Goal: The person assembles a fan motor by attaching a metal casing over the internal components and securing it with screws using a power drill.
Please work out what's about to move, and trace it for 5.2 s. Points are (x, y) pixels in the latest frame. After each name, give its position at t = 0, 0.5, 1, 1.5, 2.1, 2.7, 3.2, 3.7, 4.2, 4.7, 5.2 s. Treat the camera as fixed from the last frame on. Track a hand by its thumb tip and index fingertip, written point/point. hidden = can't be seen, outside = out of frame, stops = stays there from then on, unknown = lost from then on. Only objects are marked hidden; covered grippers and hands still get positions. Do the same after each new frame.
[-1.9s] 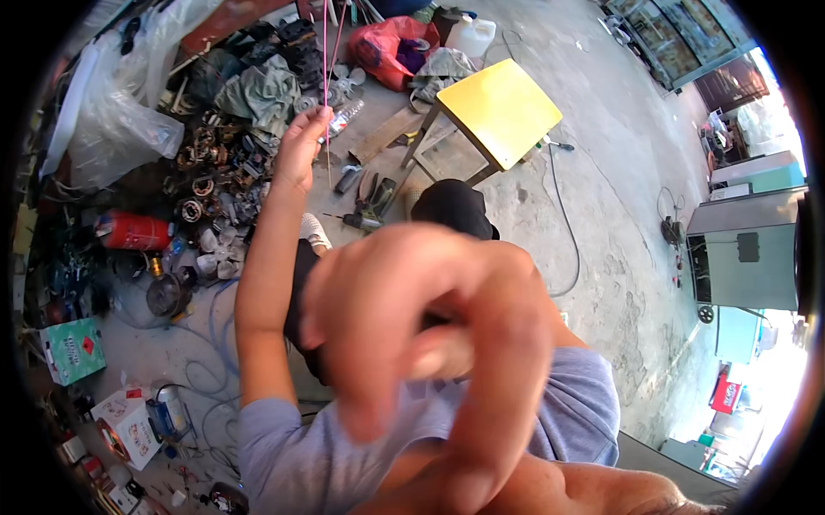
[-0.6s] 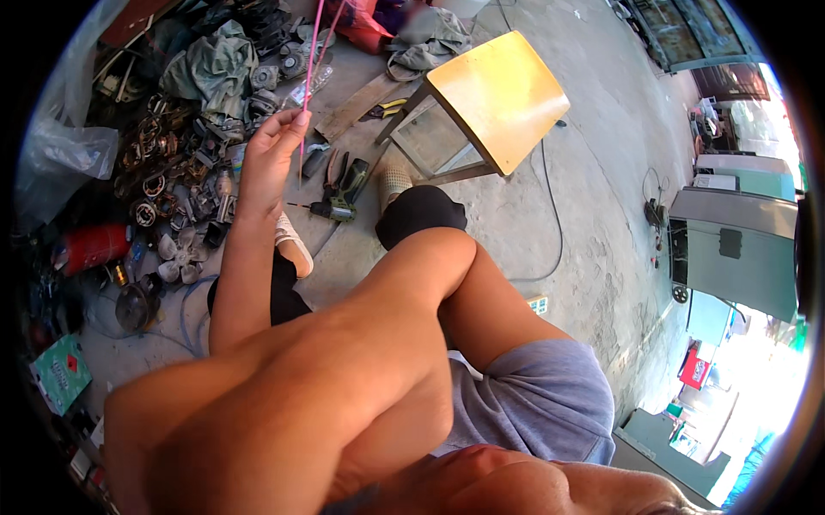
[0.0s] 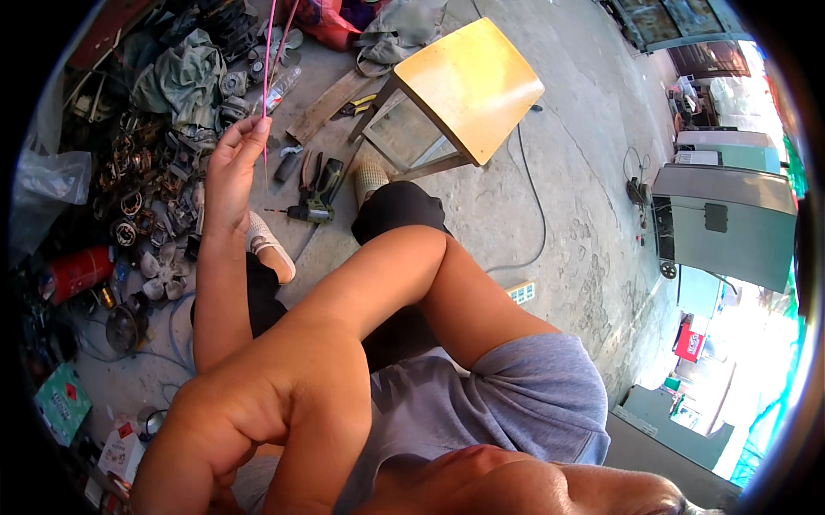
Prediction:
bright pink thin stick: (267, 71) (267, 65) (258, 72) (258, 74) (257, 53) (262, 58) (275, 59) (266, 81) (256, 91) (237, 119) (249, 85)
dark red thin stick: (281, 49) (282, 43) (271, 50) (269, 54) (263, 46) (267, 53) (282, 53) (272, 72) (264, 80) (244, 103) (255, 75)
left hand: (261, 123)/(265, 119) (262, 121)/(266, 117) (257, 120)/(262, 116) (254, 119)/(261, 115) (253, 101)/(259, 101) (256, 112)/(259, 114) (262, 119)/(264, 116) (257, 128)/(258, 126) (249, 135)/(251, 135) (233, 155)/(235, 154) (232, 141)/(233, 139)
right hand: outside outside outside outside (235, 370)/(194, 362) (220, 286)/(187, 243) (156, 367)/(142, 382) (258, 510)/outside (227, 457)/(217, 484) (257, 209)/(259, 203) (304, 186)/(304, 175)

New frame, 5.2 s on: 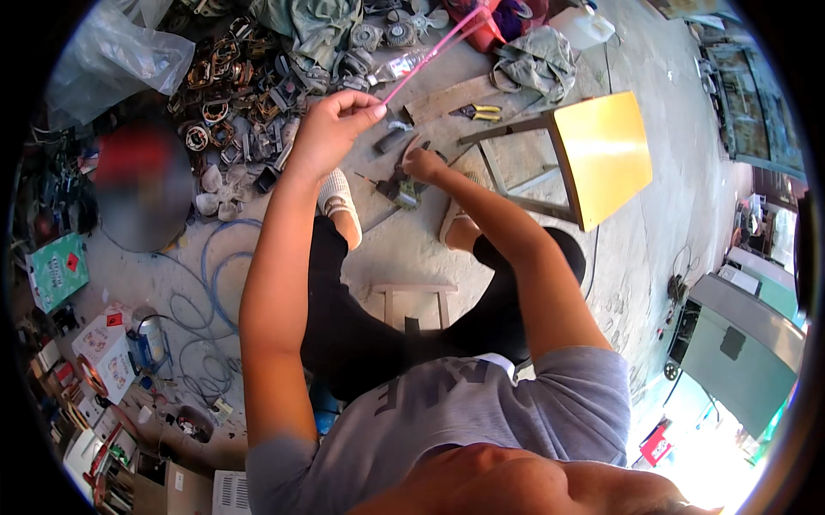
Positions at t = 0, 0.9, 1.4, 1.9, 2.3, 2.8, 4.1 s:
bright pink thin stick: (423, 62) (374, 50) (357, 51) (362, 41) (376, 32) (428, 36) (497, 66)
dark red thin stick: (433, 55) (383, 44) (363, 46) (370, 35) (384, 24) hidden (504, 59)
clear plastic bottle with white cap: (401, 67) (401, 67) (413, 61) (476, 32) stops
left hand: (384, 109)/(381, 107) (340, 91)/(337, 95) (332, 91)/(329, 95) (336, 82)/(333, 87) (352, 70)/(349, 75) (406, 67)/(404, 69) (450, 119)/(444, 116)
right hand: (403, 168)/(406, 157) (407, 107)/(401, 91) (392, 78)/(387, 67) (470, 32)/(496, 25) (391, 58)/(387, 61) (420, 59)/(401, 51) (471, 83)/(459, 83)

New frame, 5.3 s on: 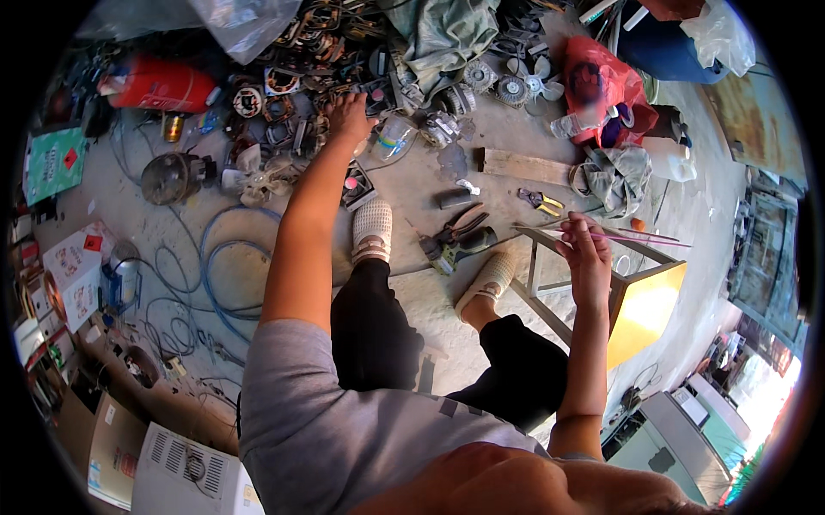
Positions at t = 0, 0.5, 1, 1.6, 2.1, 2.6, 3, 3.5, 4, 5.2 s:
bright pink thin stick: (625, 238) (631, 261) (629, 263) (630, 259) (629, 250) (618, 244) (618, 245) (613, 241) (616, 238) (547, 148)
dark red thin stick: (624, 233) (631, 254) (628, 254) (627, 248) (626, 240) (616, 236) (615, 238) (610, 234) (619, 232) (564, 181)
clear plastic bottle with blue-green label: (393, 139) (393, 139) (393, 139) (394, 132) (509, 154) (521, 136) stops
metal fan casing with wire grille: (375, 98) (396, 93) (451, 232) (462, 217) stops
square motor stator with copper windings: hidden hidden (348, 98) (348, 98) (348, 98) (348, 98) (348, 98) (350, 98) (455, 162) (507, 166)
left hand: (375, 123)/(364, 93) (396, 114)/(388, 76) (439, 230)/(445, 191) (403, 144)/(384, 123) (502, 176)/(495, 134) (415, 158)/(404, 140) (350, 119)/(333, 91) (343, 118)/(341, 84) (446, 181)/(452, 144) (484, 179)/(496, 147)
right hand: (583, 223)/(572, 215) (596, 244)/(584, 233) (590, 248)/(579, 239) (588, 245)/(576, 235) (590, 239)/(577, 230) (582, 235)/(570, 229) (577, 236)/(566, 227) (572, 235)/(563, 228) (571, 225)/(555, 223) (532, 168)/(530, 168)

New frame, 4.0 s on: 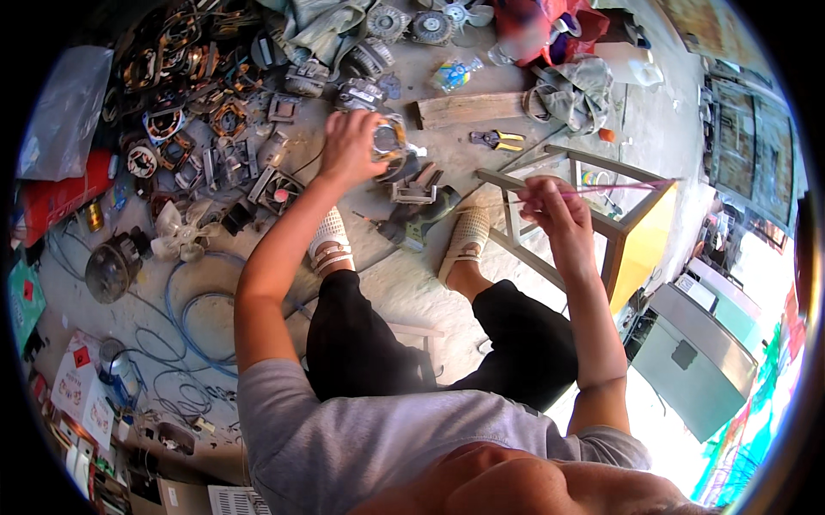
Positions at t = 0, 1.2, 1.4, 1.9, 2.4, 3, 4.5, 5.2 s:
bright pink thin stick: (606, 188) (489, 79) (484, 77) (472, 72) (460, 82) (468, 114) (349, 137) (350, 133)
dark red thin stick: (611, 184) (523, 112) (522, 113) (513, 111) (498, 110) stops
square motor stator with copper windings: (384, 138) (449, 116) stops
left hand: (383, 156)/(376, 113) (427, 135)/(430, 95) (427, 135)/(429, 96) (427, 135)/(430, 96) (428, 136)/(430, 96) (433, 139)/(427, 96) (398, 135)/(399, 133) (394, 132)/(399, 135)
right hand: (548, 181)/(526, 181) (479, 107)/(476, 107) (476, 106)/(473, 105) (471, 108)/(472, 107) (463, 107)/(466, 110) (466, 130)/(467, 132) (430, 136)/(422, 137) (427, 136)/(421, 141)

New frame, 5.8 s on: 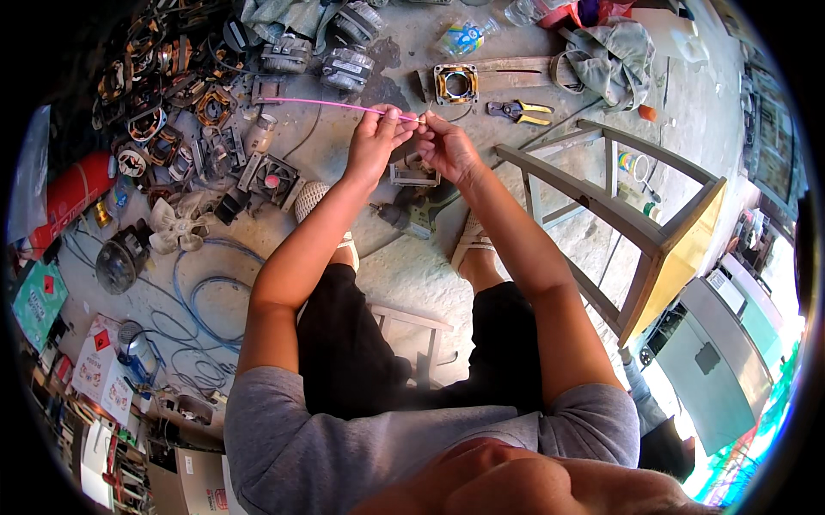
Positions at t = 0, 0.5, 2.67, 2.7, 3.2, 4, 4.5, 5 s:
bright pink thin stick: (343, 106) (367, 93) (370, 122) (370, 123) (375, 135) (365, 84) (369, 72) (366, 82)
right hand: (427, 113)/(426, 120) (435, 121)/(434, 133) (457, 107)/(438, 120) (457, 107)/(438, 120) (445, 109)/(431, 118) (436, 109)/(428, 110) (439, 107)/(454, 102) (437, 106)/(453, 101)

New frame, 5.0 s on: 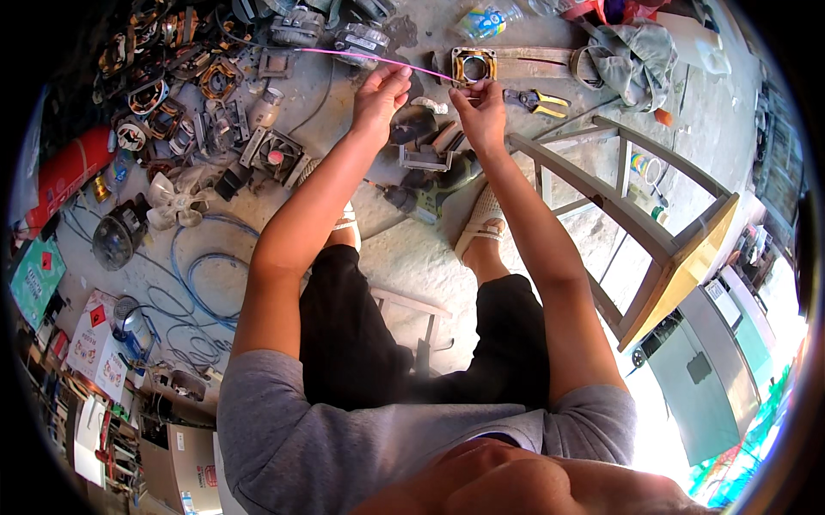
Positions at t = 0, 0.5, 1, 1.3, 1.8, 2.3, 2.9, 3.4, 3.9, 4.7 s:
bright pink thin stick: (380, 59) (389, 46) (377, 82) (373, 87) stops
metal fan casing with wire grille: (424, 157) (424, 157) (431, 158) (427, 157) (429, 158) (456, 179) (78, 259) outside (533, 440) (613, 335)
green cordless power drill: (427, 194) (427, 194) (427, 194) (427, 194) (428, 196) (449, 232) (495, 457) (502, 506) (548, 479) (688, 440)
left hand: (407, 69)/(402, 66) (409, 66)/(403, 65) (395, 80)/(393, 82) (392, 86)/(394, 89) (421, 167)/(426, 142) (441, 187)/(450, 160) (88, 370)/(88, 273) outside (507, 491)/(510, 444) (588, 357)/(624, 372)
right hand: (453, 90)/(469, 86) (432, 129)/(443, 126) (461, 173)/(470, 160) (465, 177)/(470, 164) (451, 191)/(439, 176) (470, 215)/(469, 203) (509, 394)/(538, 369) (487, 450)/(497, 439) (527, 436)/(542, 425) (695, 389)/(705, 384)

